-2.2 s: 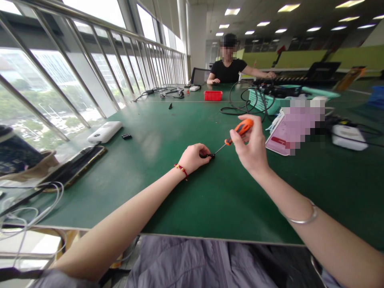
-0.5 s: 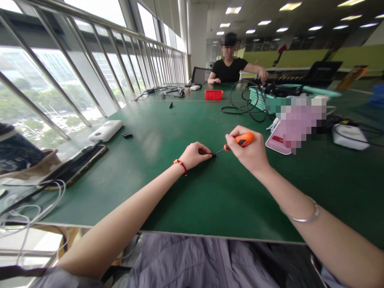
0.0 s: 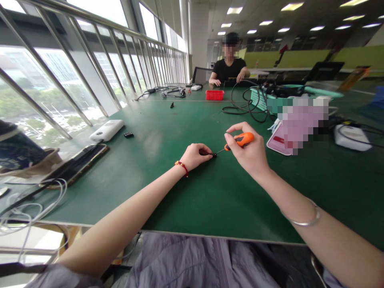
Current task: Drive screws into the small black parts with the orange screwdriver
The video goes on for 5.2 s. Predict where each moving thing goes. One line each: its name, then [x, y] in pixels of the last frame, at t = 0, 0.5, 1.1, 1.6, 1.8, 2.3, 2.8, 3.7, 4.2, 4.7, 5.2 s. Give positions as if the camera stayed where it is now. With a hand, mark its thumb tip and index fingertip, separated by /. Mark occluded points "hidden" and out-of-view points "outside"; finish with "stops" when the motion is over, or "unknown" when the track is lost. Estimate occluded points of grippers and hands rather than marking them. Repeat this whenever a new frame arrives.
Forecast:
orange and black screwdriver: [238, 142] [239, 142] [235, 138] [238, 146] [235, 147] stops
right hand: [225, 137]/[229, 135] [225, 137]/[230, 136] [226, 138]/[233, 127] [227, 139]/[234, 147] [223, 141]/[230, 149] [223, 142]/[231, 148] [223, 142]/[231, 149] [218, 143]/[224, 141] [220, 143]/[226, 134] [220, 145]/[224, 139] [217, 147]/[223, 138]

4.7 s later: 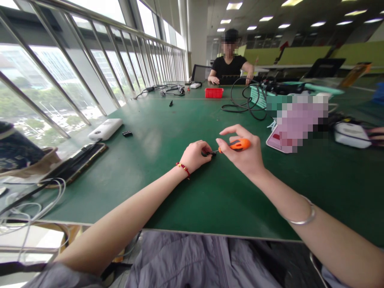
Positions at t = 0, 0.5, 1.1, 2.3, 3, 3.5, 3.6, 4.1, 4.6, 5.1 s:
orange and black screwdriver: [233, 146] [232, 147] [233, 146] [231, 144] [241, 131] [226, 144] [225, 146] [223, 151] stops
right hand: [219, 143]/[223, 137] [216, 145]/[222, 136] [220, 142]/[223, 135] [220, 142]/[222, 136] [233, 129]/[235, 130] [220, 148]/[216, 145] [217, 152]/[216, 148] [217, 155]/[214, 153] stops

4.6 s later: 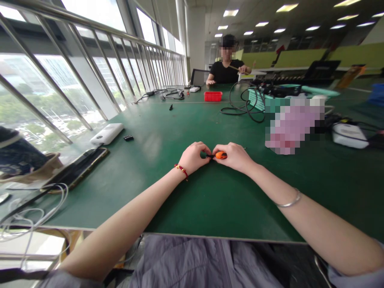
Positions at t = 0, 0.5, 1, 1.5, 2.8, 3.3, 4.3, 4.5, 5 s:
orange and black screwdriver: [222, 154] [222, 154] [226, 151] [228, 150] [228, 151] [226, 154] [233, 145] [229, 147] [226, 151]
small black part: [211, 156] [211, 156] [212, 155] [213, 156] [213, 156] [213, 157] [212, 157] [211, 156] [159, 152]
left hand: [209, 158]/[210, 157] [209, 158]/[210, 157] [209, 155]/[210, 154] [208, 157]/[210, 157] [212, 157]/[213, 157] [209, 159]/[209, 158] [212, 160]/[211, 160] [210, 160]/[209, 159] [158, 155]/[156, 155]
right hand: [217, 159]/[214, 156] [217, 158]/[214, 156] [217, 154]/[216, 154] [218, 156]/[217, 156] [218, 156]/[218, 157] [217, 160]/[216, 155] [222, 148]/[223, 146] [221, 148]/[222, 147] [218, 154]/[218, 152]

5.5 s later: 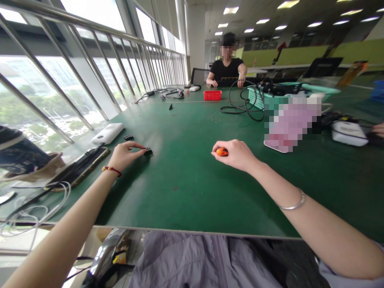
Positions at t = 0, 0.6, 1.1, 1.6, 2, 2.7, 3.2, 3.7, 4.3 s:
orange and black screwdriver: [222, 152] [221, 152] [222, 147] [240, 129] [232, 137] stops
small black part: [148, 152] [148, 152] [153, 152] [207, 155] [212, 155] stops
left hand: [146, 151]/[144, 151] [147, 152]/[145, 151] [152, 151]/[151, 152] [205, 158]/[207, 156] [210, 158]/[212, 156] stops
right hand: [214, 154]/[215, 154] [214, 155]/[214, 155] [216, 151]/[214, 150] [232, 127]/[239, 125] [223, 134]/[228, 131] [220, 136]/[226, 135] [220, 140]/[227, 138] [220, 139]/[228, 138] [220, 136]/[231, 137]

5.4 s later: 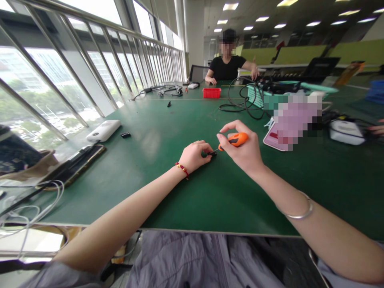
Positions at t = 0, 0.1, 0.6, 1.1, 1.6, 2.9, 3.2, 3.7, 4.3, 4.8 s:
orange and black screwdriver: [232, 142] [231, 142] [232, 143] [232, 143] [238, 140] [237, 136] [237, 138] [238, 138] [238, 138] [235, 131]
right hand: [217, 138]/[224, 136] [219, 140]/[223, 133] [218, 139]/[223, 142] [218, 139]/[227, 148] [228, 134]/[235, 145] [223, 132]/[236, 117] [227, 133]/[230, 132] [227, 130]/[232, 135] [225, 130]/[228, 133] [226, 132]/[238, 112]

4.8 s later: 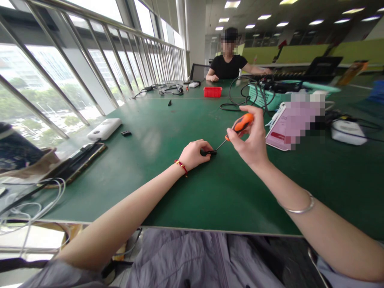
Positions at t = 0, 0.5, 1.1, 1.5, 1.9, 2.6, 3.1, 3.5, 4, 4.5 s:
orange and black screwdriver: [236, 130] [235, 133] [239, 139] [238, 140] [238, 141] [234, 135] [236, 138] [239, 138] [239, 137] [233, 134]
right hand: [227, 131]/[239, 111] [226, 131]/[233, 119] [230, 134]/[236, 143] [229, 135]/[233, 143] [229, 137]/[233, 144] [225, 136]/[232, 125] [225, 133]/[231, 128] [225, 131]/[234, 124] [225, 130]/[234, 124] [223, 133]/[234, 119]

